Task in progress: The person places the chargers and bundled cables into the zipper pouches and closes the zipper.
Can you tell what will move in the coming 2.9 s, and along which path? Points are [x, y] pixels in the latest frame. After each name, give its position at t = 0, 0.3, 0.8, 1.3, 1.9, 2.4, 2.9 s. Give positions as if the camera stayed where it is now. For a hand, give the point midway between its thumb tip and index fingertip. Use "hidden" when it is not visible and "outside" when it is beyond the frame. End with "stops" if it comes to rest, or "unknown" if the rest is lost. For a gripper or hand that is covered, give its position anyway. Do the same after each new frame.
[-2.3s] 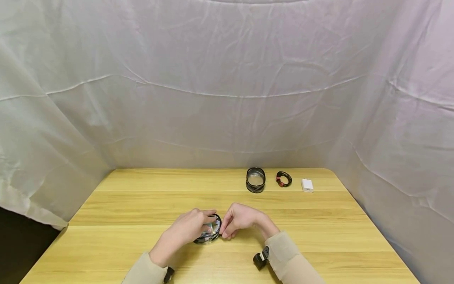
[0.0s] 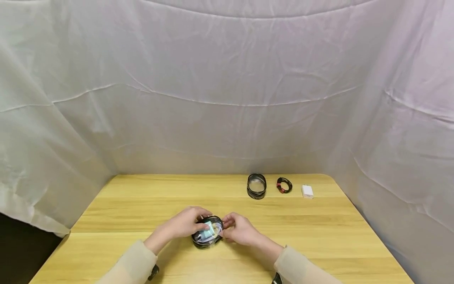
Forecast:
clear black-rimmed zipper pouch with teal charger: [208, 231] [207, 226] [206, 214] [203, 201] [198, 196] stops
left hand: [212, 221] [211, 218] [207, 206] [201, 192] [193, 191] [194, 187] [206, 183]
right hand: [222, 229] [221, 222] [217, 209] [212, 197] [207, 191] [210, 191] [226, 189]

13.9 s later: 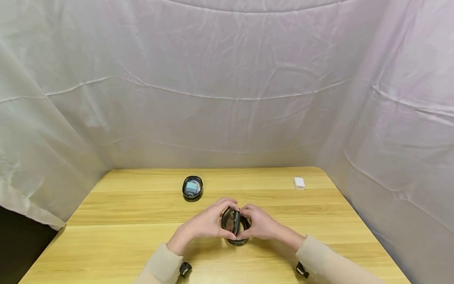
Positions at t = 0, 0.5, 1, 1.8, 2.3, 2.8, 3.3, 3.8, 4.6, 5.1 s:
white charger block: [299, 182] [299, 182] [299, 182] [299, 182] [299, 182] [299, 183] [299, 183] [299, 183] [295, 188] [287, 187]
right hand: [237, 227] [240, 227] [241, 223] [268, 199] [285, 191] [297, 183] [298, 180] [297, 182] [293, 187] [286, 186]

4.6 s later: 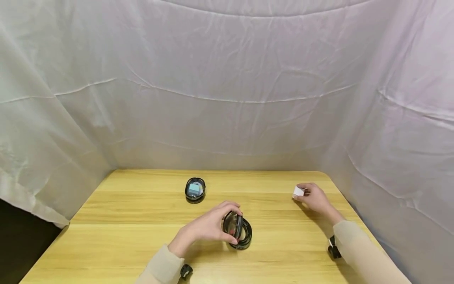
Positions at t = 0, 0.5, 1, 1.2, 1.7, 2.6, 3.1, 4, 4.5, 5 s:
white charger block: [299, 192] [290, 191] [278, 197] [273, 204] [259, 218] [245, 228] [243, 230] stops
left hand: [241, 229] [241, 229] [241, 229] [241, 229] [241, 228] [240, 227] [240, 227] [250, 231] [253, 236] [253, 236]
right hand: [296, 191] [289, 190] [277, 197] [272, 204] [258, 219] [241, 229] [240, 232] [258, 214] [259, 210] [255, 207]

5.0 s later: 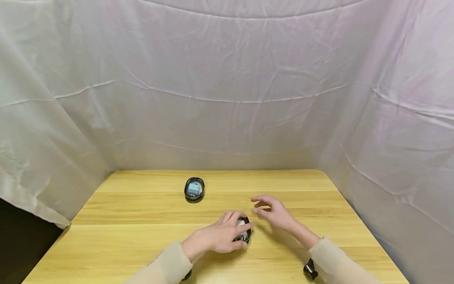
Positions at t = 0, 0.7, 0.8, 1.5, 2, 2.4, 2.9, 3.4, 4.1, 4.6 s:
clear black-rimmed zipper pouch: [243, 231] [241, 230] [241, 230] [238, 226] [237, 225] [235, 224] [229, 225] stops
white charger block: [241, 229] [241, 226] [241, 226] [240, 224] [238, 224] [235, 224] [228, 225] stops
left hand: [252, 234] [249, 240] [248, 240] [238, 238] [238, 234] [234, 230] [227, 230] stops
right hand: [254, 205] [244, 211] [244, 213] [246, 215] [245, 215] [246, 218] [245, 224] [245, 215] [237, 214] [240, 217]

